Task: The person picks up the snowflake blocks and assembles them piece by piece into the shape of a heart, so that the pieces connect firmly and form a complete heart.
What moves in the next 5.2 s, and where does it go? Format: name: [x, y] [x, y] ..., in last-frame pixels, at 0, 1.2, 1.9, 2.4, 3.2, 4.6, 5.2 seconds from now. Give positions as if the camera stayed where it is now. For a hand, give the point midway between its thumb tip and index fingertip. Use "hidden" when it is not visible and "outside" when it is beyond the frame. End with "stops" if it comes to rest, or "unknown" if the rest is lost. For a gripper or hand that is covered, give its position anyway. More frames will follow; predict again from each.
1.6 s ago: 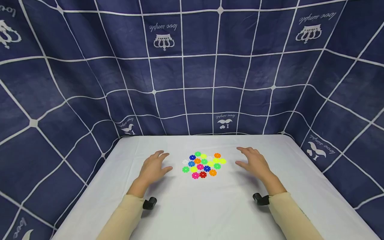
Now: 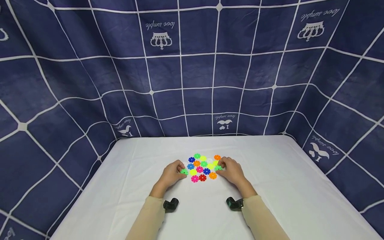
green snowflake block: [184, 171] [198, 149] [202, 150] stops
green snowflake block: [218, 168] [214, 147] [209, 148] [208, 150] [208, 151] [206, 154] [205, 156]
orange snowflake block: [213, 175] [213, 175] [213, 175] [213, 175] [213, 175] [212, 174] [217, 158]
left hand: [182, 175] [198, 149] stops
right hand: [216, 171] [212, 148] [208, 150] [206, 152] [208, 152] [211, 177] [214, 159]

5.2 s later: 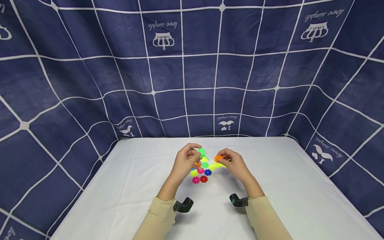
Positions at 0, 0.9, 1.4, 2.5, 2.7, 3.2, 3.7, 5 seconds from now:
green snowflake block: [202, 152] [206, 156] [207, 158] [206, 159] [204, 161] [199, 157] hidden [200, 157]
orange snowflake block: [219, 159] [212, 152] [212, 153] [212, 154] [210, 156] [202, 152] [197, 151] [195, 155]
left hand: [200, 151] [204, 155] [204, 156] [209, 159] [209, 161] [205, 154] [200, 152] [203, 157]
right hand: [216, 160] [212, 152] [210, 154] [210, 156] [208, 157] [216, 148] [223, 161] [224, 166]

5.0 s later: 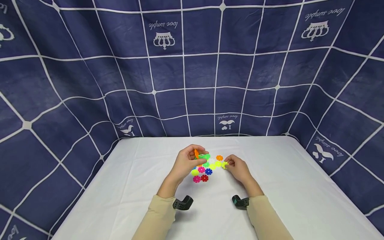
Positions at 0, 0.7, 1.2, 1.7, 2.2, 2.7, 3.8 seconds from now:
green snowflake block: [201, 157] [200, 155] [200, 154] [199, 154] [199, 153] [202, 157] [194, 160]
green snowflake block: [206, 157] [206, 155] [206, 154] [205, 153] [205, 153] [206, 156] [198, 155]
orange snowflake block: [196, 154] [196, 153] [195, 152] [194, 152] [194, 150] [196, 156] [187, 154]
yellow snowflake block: [224, 165] [222, 147] [213, 149] [211, 150] [209, 150] [210, 151] [199, 146]
left hand: [204, 157] [203, 155] [203, 155] [202, 154] [202, 153] [206, 154] [197, 148]
right hand: [225, 165] [221, 147] [211, 150] [209, 150] [207, 150] [210, 150] [213, 156]

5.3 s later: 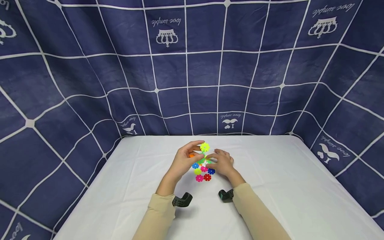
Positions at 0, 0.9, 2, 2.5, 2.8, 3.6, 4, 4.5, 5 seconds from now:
orange snowflake block: [191, 155] [190, 155] [190, 154] [189, 153] [190, 153] [193, 161] [195, 165] stops
yellow snowflake block: [205, 147] [204, 146] [203, 146] [202, 144] [203, 145] [202, 149] [200, 151] [198, 151] [195, 150]
white snowflake block: hidden [211, 159] [211, 146] [208, 146] [208, 147] [208, 151] [207, 151] [206, 151] [204, 150]
right hand: [205, 164] [208, 161] [208, 148] [206, 147] [206, 148] [207, 151] [206, 153] [207, 151] [219, 154]

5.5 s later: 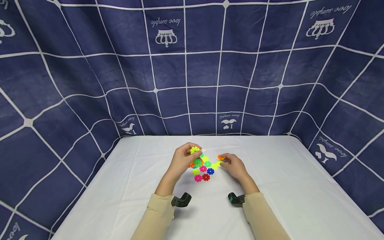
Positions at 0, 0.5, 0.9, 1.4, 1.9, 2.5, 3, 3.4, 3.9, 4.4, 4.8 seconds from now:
yellow snowflake block: [219, 163] [220, 163] [221, 164] [222, 164] [220, 154] [215, 151] [211, 151] stops
right hand: [219, 162] [218, 165] [219, 167] [220, 167] [217, 155] [213, 151] [209, 151] [208, 151] [207, 153] [209, 151] [210, 149]

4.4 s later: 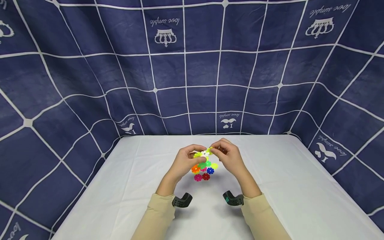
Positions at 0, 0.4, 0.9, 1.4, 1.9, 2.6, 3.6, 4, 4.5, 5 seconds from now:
pale yellow snowflake block: [214, 166] [214, 166] [214, 166] [214, 166] [214, 166] [217, 167] [220, 145] [216, 150] stops
left hand: [204, 155] [204, 152] [201, 147] [200, 148] [200, 148] [200, 149] [201, 150] [203, 153] stops
right hand: [208, 150] [210, 149] [215, 155] [213, 165] [213, 168] [215, 169] [216, 146] [213, 151] stops

